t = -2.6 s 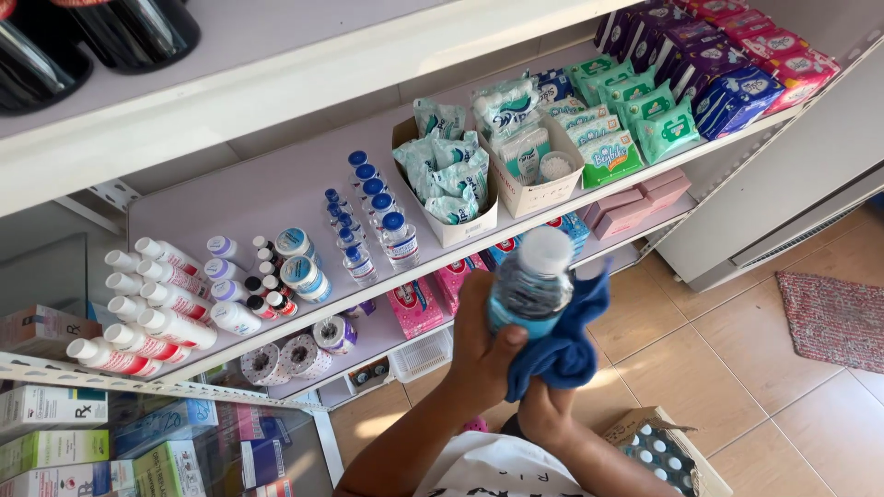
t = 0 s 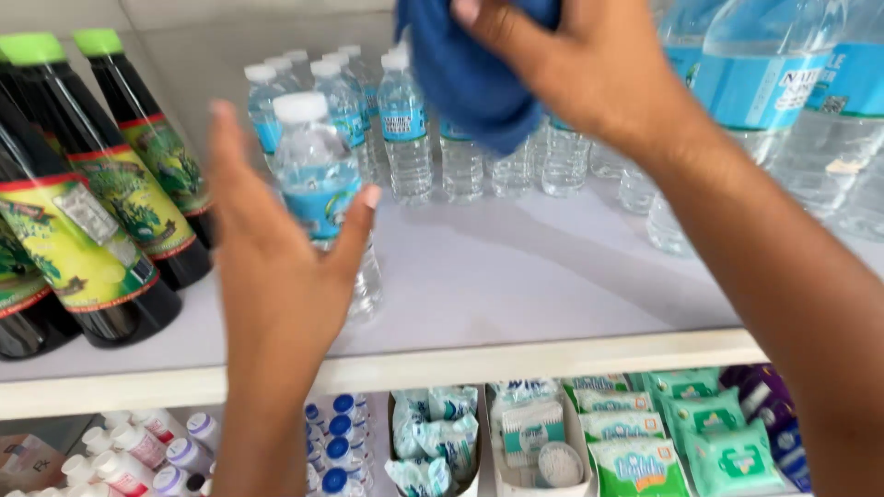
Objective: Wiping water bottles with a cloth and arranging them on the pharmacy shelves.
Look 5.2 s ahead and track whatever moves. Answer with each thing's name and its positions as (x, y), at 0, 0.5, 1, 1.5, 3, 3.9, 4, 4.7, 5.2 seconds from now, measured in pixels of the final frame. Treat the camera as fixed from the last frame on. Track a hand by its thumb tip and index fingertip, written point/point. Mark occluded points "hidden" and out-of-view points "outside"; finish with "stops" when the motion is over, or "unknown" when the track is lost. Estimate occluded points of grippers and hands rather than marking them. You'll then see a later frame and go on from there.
blue cloth: hidden (496, 342) outside outside outside outside outside outside outside
small water bottle with blue label: (325, 204) (389, 365) outside outside outside outside outside outside outside
left hand: (368, 197)/(243, 123) (425, 418)/(382, 276) outside outside outside outside outside outside outside

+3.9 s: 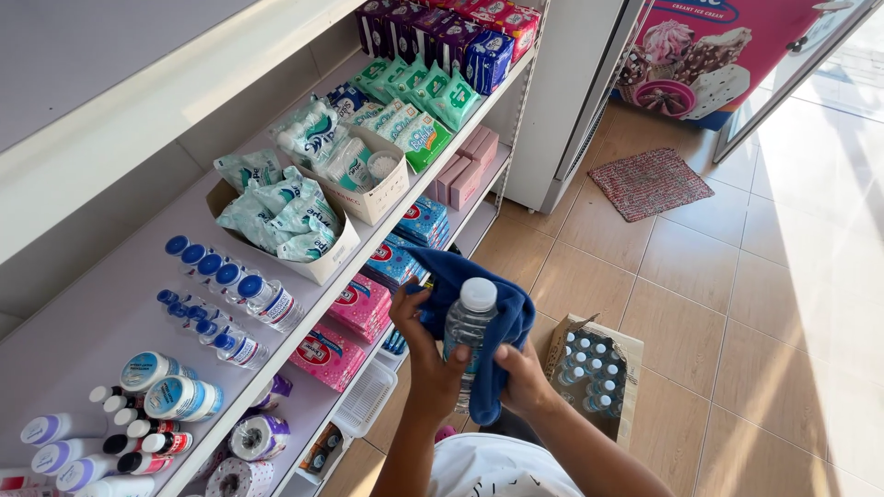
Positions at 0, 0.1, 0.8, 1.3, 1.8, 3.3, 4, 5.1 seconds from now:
blue cloth: (500, 315) (500, 320) (519, 325) (510, 321) (466, 371) (497, 288) (512, 324) (482, 321)
small water bottle with blue label: (470, 334) (468, 338) (486, 307) (473, 327) (445, 302) (471, 365) (469, 318) (463, 280)
left hand: (470, 348)/(427, 288) (459, 347)/(412, 288) (475, 331)/(458, 286) (475, 350)/(460, 287) (424, 312)/(422, 270) (487, 339)/(479, 311) (484, 339)/(453, 287) (457, 297)/(439, 259)
right hand: (506, 342)/(480, 312) (496, 356)/(472, 321) (497, 341)/(511, 307) (495, 357)/(492, 331) (440, 424)/(481, 326) (487, 308)/(508, 256) (491, 356)/(518, 318) (478, 348)/(498, 285)

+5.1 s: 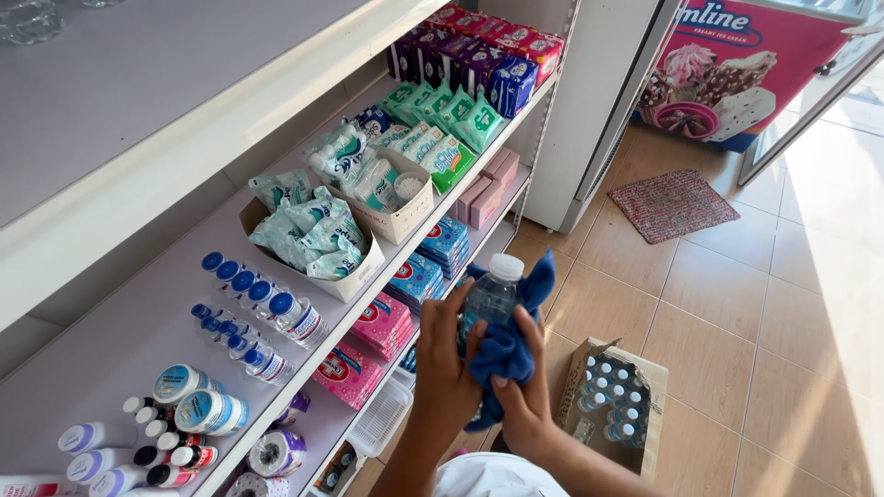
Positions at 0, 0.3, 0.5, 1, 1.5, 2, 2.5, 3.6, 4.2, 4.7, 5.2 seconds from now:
blue cloth: (506, 348) (522, 306) (527, 313) (529, 329) (496, 361) (494, 369) (532, 311) (516, 335) (547, 218) outside outside
small water bottle with blue label: (489, 306) (497, 396) (501, 387) (493, 332) (442, 334) (481, 306) (484, 400) (456, 332) (488, 204) (345, 96) outside
left hand: (482, 324)/(466, 284) (511, 362)/(503, 316) (511, 363)/(516, 323) (517, 372)/(489, 308) (416, 352)/(423, 288) (499, 317)/(456, 279) (496, 347)/(509, 358) (424, 338)/(451, 277) (512, 190)/(458, 126) outside outside
right hand: (502, 376)/(523, 312) (523, 330)/(547, 278) (524, 325)/(538, 297) (533, 375)/(555, 343) (503, 370)/(497, 344) (503, 359)/(502, 328) (532, 322)/(557, 286) (514, 353)/(502, 331) (522, 262)/(547, 204) outside outside

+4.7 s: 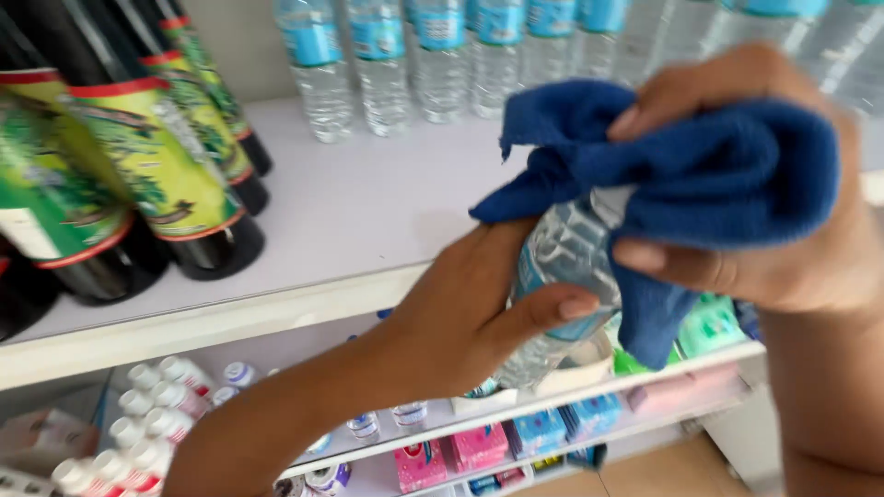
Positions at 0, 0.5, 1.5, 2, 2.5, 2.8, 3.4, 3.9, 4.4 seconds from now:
blue cloth: (677, 173) outside outside outside (666, 454) outside outside outside outside
small water bottle with blue label: (559, 283) (367, 31) (343, 36) (347, 67) stops
left hand: (581, 294)/(572, 210) outside (350, 65)/outside (425, 54)/outside (649, 440)/(661, 389) outside outside outside outside
right hand: (633, 264)/(654, 116) outside outside outside unknown

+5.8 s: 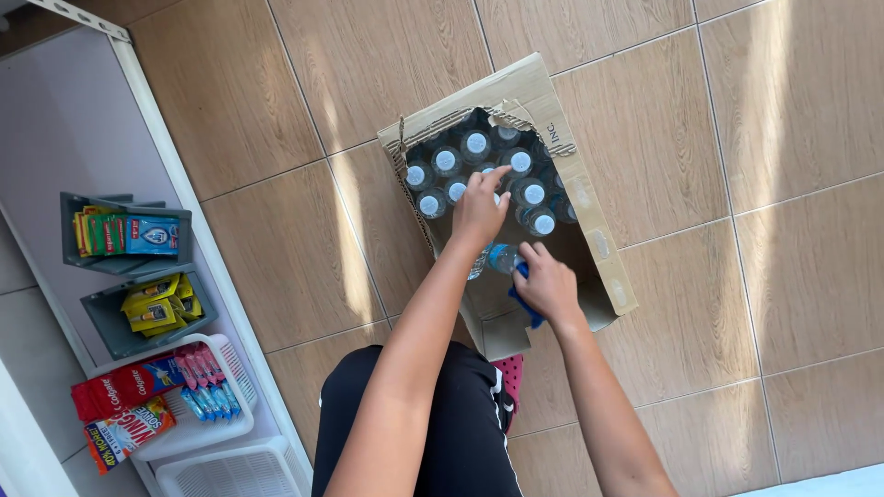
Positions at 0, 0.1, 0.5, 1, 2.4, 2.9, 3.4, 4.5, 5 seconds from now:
blue cloth: (525, 294) (528, 282) (542, 275) (540, 283) hidden hidden hidden hidden hidden
small water bottle with blue label: (532, 196) (532, 196) (533, 206) (535, 217) hidden hidden hidden hidden hidden
small water bottle with blue label: (496, 258) (511, 264) (517, 254) hidden hidden hidden hidden hidden hidden
small water bottle with blue label: (540, 222) (540, 222) (540, 224) (544, 240) hidden hidden hidden hidden hidden
left hand: (509, 195)/(509, 169) (514, 198)/(520, 165) (530, 206)/(532, 190) (528, 232)/(529, 217) unknown
right hand: (514, 272)/(525, 256) (517, 259)/(530, 245) (532, 234)/(545, 209) (537, 243)/(556, 225) unknown

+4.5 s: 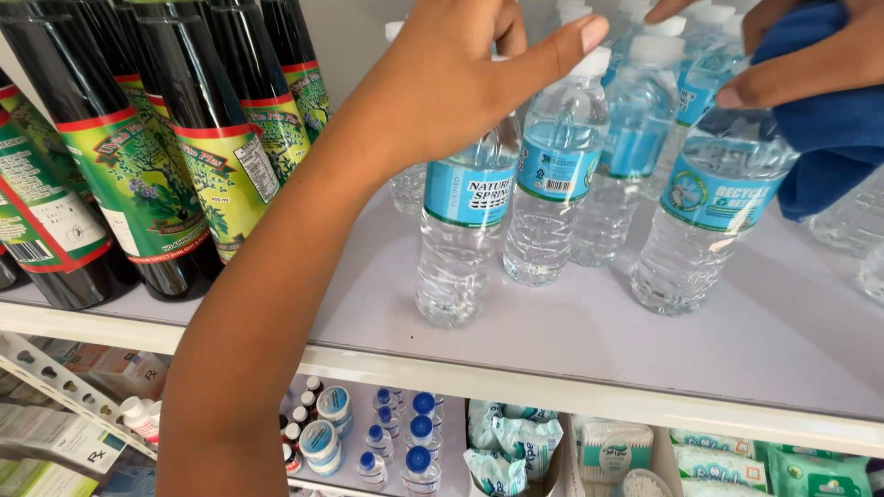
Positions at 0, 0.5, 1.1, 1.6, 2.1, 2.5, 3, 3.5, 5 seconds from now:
blue cloth: (836, 117) (764, 243) (630, 475) outside outside outside outside outside outside
small water bottle with blue label: (467, 207) (452, 198) (545, 455) outside outside outside outside outside outside
small water bottle with blue label: (711, 200) (694, 217) (647, 261) hidden hidden hidden hidden hidden hidden
left hand: (593, 38)/(548, 34) (502, 202)/(428, 99) outside/(526, 394) outside outside outside outside outside outside

